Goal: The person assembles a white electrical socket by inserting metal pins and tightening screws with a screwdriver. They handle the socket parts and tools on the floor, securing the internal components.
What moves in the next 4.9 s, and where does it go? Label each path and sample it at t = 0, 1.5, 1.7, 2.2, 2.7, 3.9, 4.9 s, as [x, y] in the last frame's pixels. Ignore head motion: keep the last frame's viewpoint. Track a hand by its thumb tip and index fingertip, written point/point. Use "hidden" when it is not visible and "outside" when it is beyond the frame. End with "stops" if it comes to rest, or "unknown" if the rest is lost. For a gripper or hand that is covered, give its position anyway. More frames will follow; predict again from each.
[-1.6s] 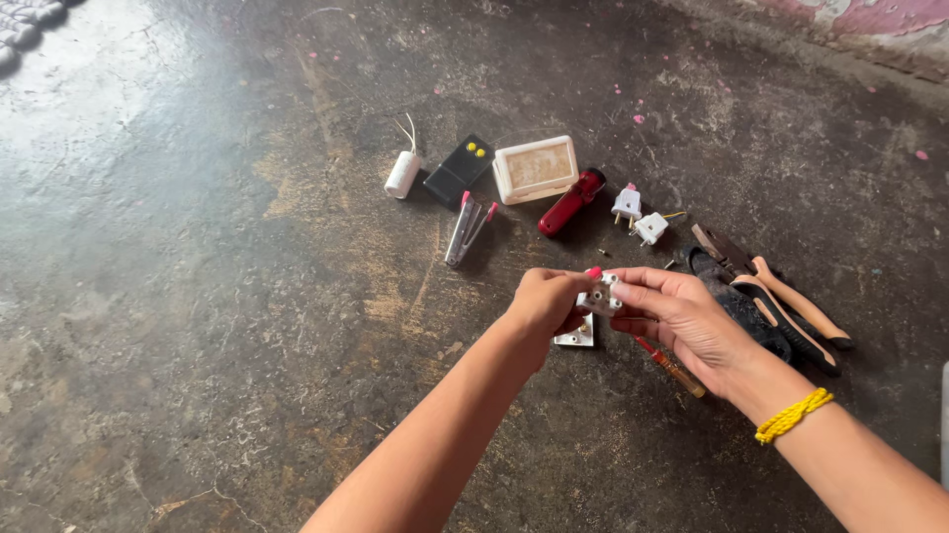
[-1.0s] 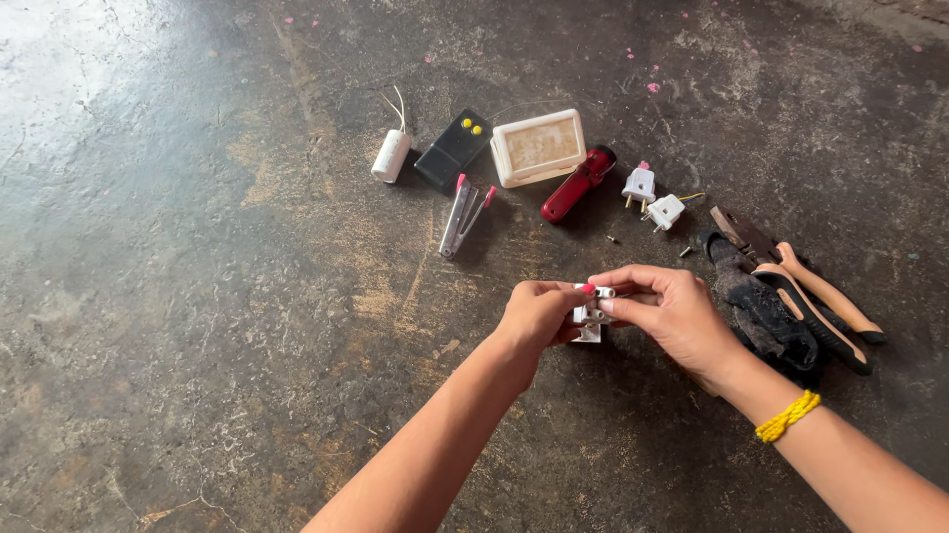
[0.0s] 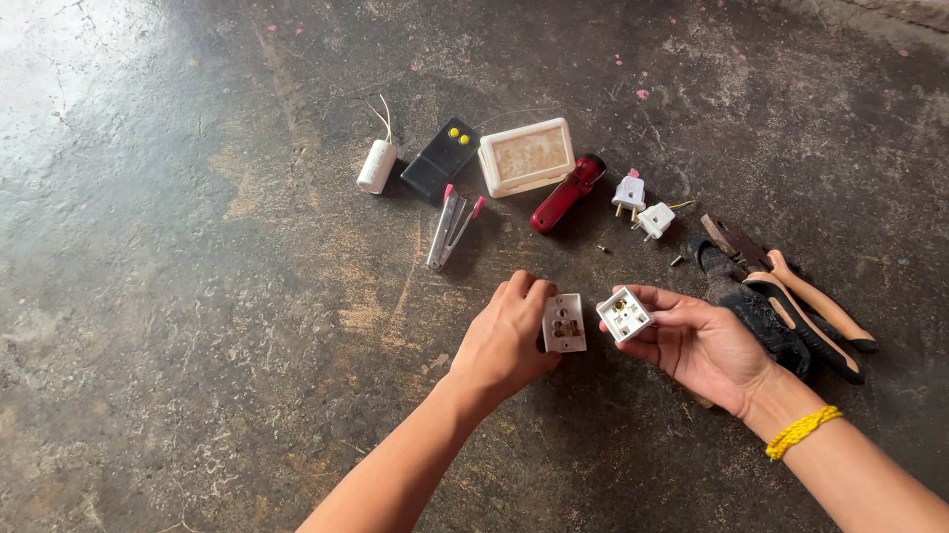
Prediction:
small white socket back housing: [624, 314] [599, 317] [600, 310] [603, 319] [609, 318] [469, 345] [469, 345]
left hand: [555, 361]/[551, 292] [575, 362]/[557, 298] [581, 355]/[559, 290] [548, 360]/[536, 293] [583, 367]/[554, 277] [574, 360]/[560, 325] [530, 329]/[528, 314]
right hand: [658, 308]/[625, 289] [618, 310]/[601, 292] [619, 301]/[602, 285] [629, 311]/[607, 297] [635, 301]/[610, 290] [588, 333]/[577, 330] [580, 327]/[568, 318]

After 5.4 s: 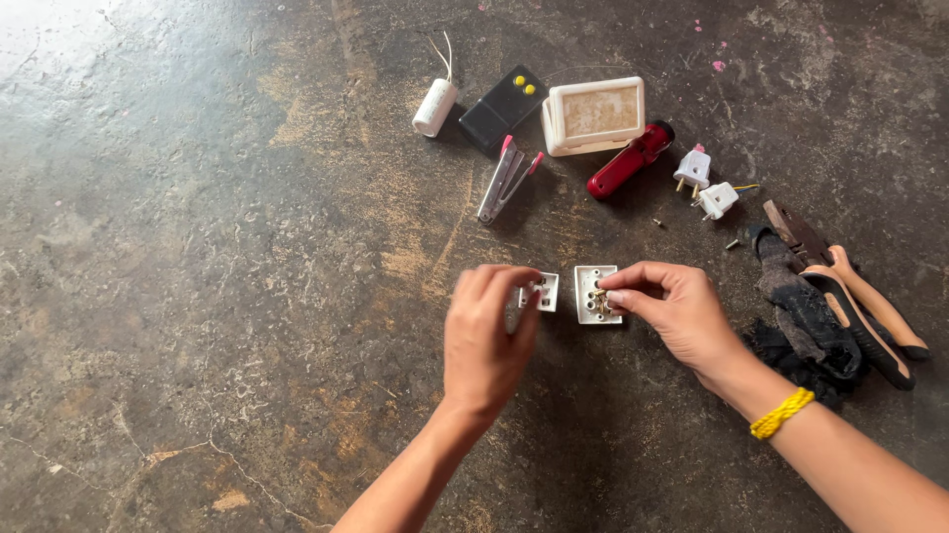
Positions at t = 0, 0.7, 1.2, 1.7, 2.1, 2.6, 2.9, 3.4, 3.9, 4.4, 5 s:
left hand: [541, 291]/[534, 273] [598, 304]/[588, 286] [575, 318]/[575, 302] [573, 329]/[576, 316] [601, 297]/[603, 290] [582, 284]/[588, 273] [586, 283]/[582, 278] [594, 302]/[588, 279] [592, 286]/[594, 277] [592, 296]/[597, 280] [596, 299]/[596, 280]
right hand: [613, 295]/[602, 285] [609, 299]/[596, 289] [612, 296]/[604, 294] [601, 288]/[596, 288] [628, 287]/[615, 285] [637, 281]/[623, 273] [649, 281]/[638, 274] [636, 291]/[626, 280] [620, 315]/[635, 301] [620, 314]/[634, 302] [617, 317]/[627, 305]

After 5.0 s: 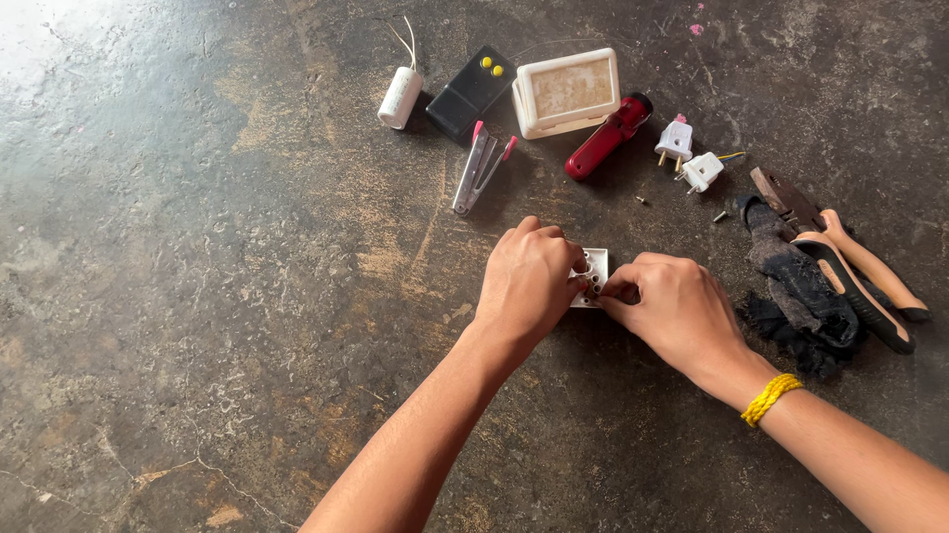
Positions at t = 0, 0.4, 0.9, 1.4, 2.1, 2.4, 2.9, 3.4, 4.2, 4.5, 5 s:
small brass socket pin: [596, 295] [597, 294] [602, 283] [606, 272] [601, 284] [598, 285] [605, 270] [609, 260] [598, 284] stops
left hand: [580, 287]/[579, 267] [563, 297]/[568, 255] [581, 291]/[575, 269] [600, 293]/[595, 265] [577, 284]/[579, 263] [576, 279]/[580, 267] [583, 273]/[586, 254] [602, 276]/[596, 261] [569, 276]/[573, 257] stops
right hand: [603, 303]/[614, 290] [609, 302]/[616, 292] [617, 302]/[621, 295] [622, 276]/[617, 270] [618, 293]/[621, 280] [617, 290]/[616, 277] [618, 267]/[619, 259] [621, 253]/[616, 265] [609, 281]/[615, 273] stops

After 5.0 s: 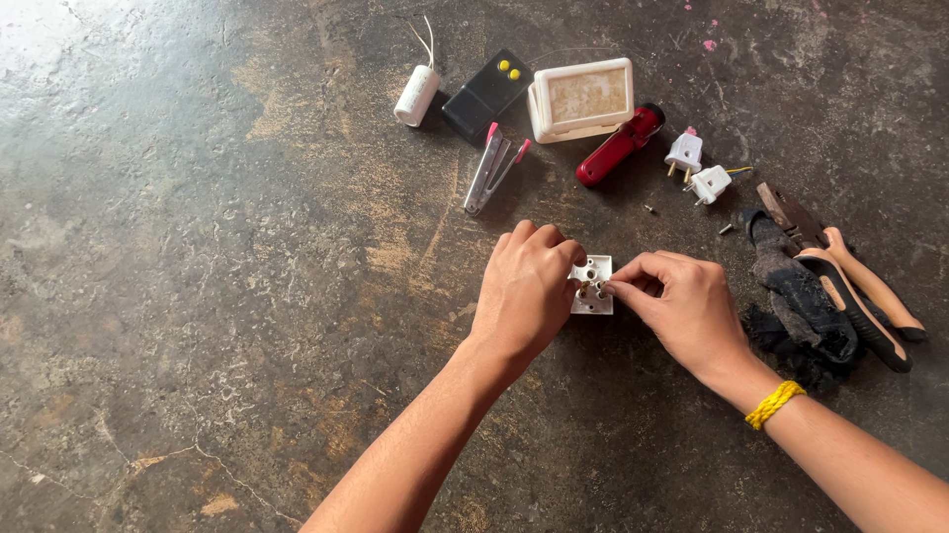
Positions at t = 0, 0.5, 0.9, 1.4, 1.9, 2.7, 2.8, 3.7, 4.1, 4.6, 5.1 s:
white socket faceplate: [593, 284] [593, 284] [593, 284] [606, 278] [604, 280] [603, 280] [610, 280] [610, 280] [610, 280] [624, 275] [625, 279]
small white socket back housing: [546, 267] [546, 267] [546, 267] [546, 267] [546, 267] [546, 267] [546, 267] [700, 282] [694, 273] [676, 279] [641, 275]
left hand: [572, 279]/[576, 259] [572, 277]/[577, 259] [574, 282]/[577, 268] [580, 279]/[581, 266] [579, 285]/[575, 271] [585, 290]/[582, 247] [560, 287]/[551, 221] [664, 313]/[659, 241] [577, 320]/[587, 229] [613, 318]/[591, 252] [620, 321]/[596, 256]
right hand: [615, 286]/[619, 280] [615, 288]/[617, 282] [624, 289]/[628, 276] [616, 299]/[618, 279] [606, 303]/[612, 277] [620, 293]/[625, 268] [636, 286]/[647, 262] [689, 254]/[662, 253] [709, 257]/[681, 257] [676, 272]/[675, 253] [642, 281]/[657, 259]

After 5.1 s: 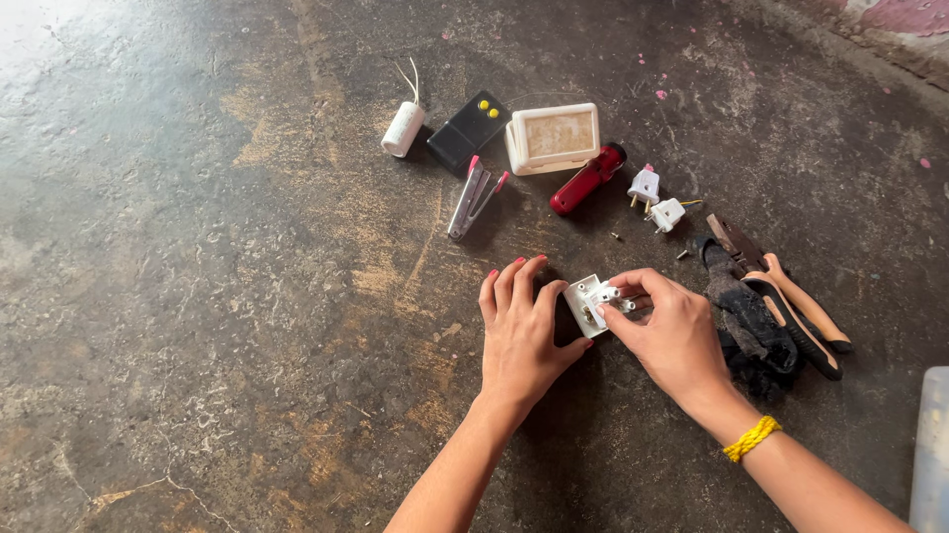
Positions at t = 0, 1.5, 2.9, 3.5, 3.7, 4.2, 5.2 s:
small white socket back housing: [611, 301] [647, 281] [604, 301] [608, 297] [607, 298] [604, 303] [630, 284]
right hand: [604, 308]/[616, 287] [665, 277]/[648, 262] [596, 320]/[608, 285] [598, 314]/[612, 278] [596, 317]/[609, 279] [597, 322]/[606, 284] [626, 297]/[633, 262]

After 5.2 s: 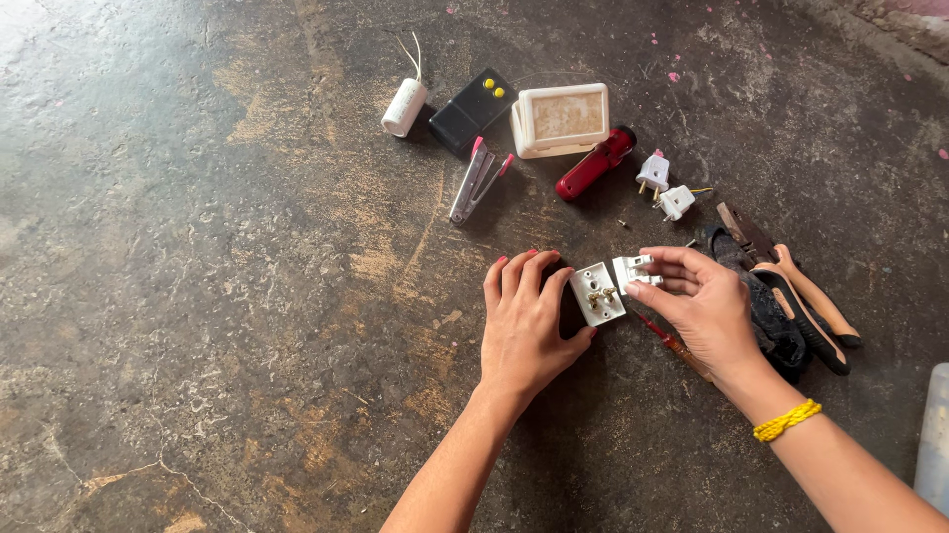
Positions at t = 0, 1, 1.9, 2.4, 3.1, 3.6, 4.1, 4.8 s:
white socket faceplate: [596, 295] [598, 294] [599, 289] [599, 288] [599, 293] [599, 293] [599, 293] [610, 307]
small white socket back housing: [636, 274] [672, 273] [650, 306] [653, 306] [668, 271] [641, 293] [644, 270] [662, 301]
left hand: [588, 336]/[567, 270] [594, 338]/[569, 268] [602, 317]/[587, 290] [602, 315]/[584, 290] [611, 313]/[599, 299] [618, 299]/[620, 282] [614, 289]/[610, 266] [585, 349]/[582, 292]
right hand: [632, 287]/[639, 252] [702, 278]/[659, 254] [619, 303]/[627, 295] [629, 292]/[624, 289] [696, 253]/[657, 252] [672, 316]/[664, 294] [640, 293]/[656, 248] [660, 302]/[654, 282]

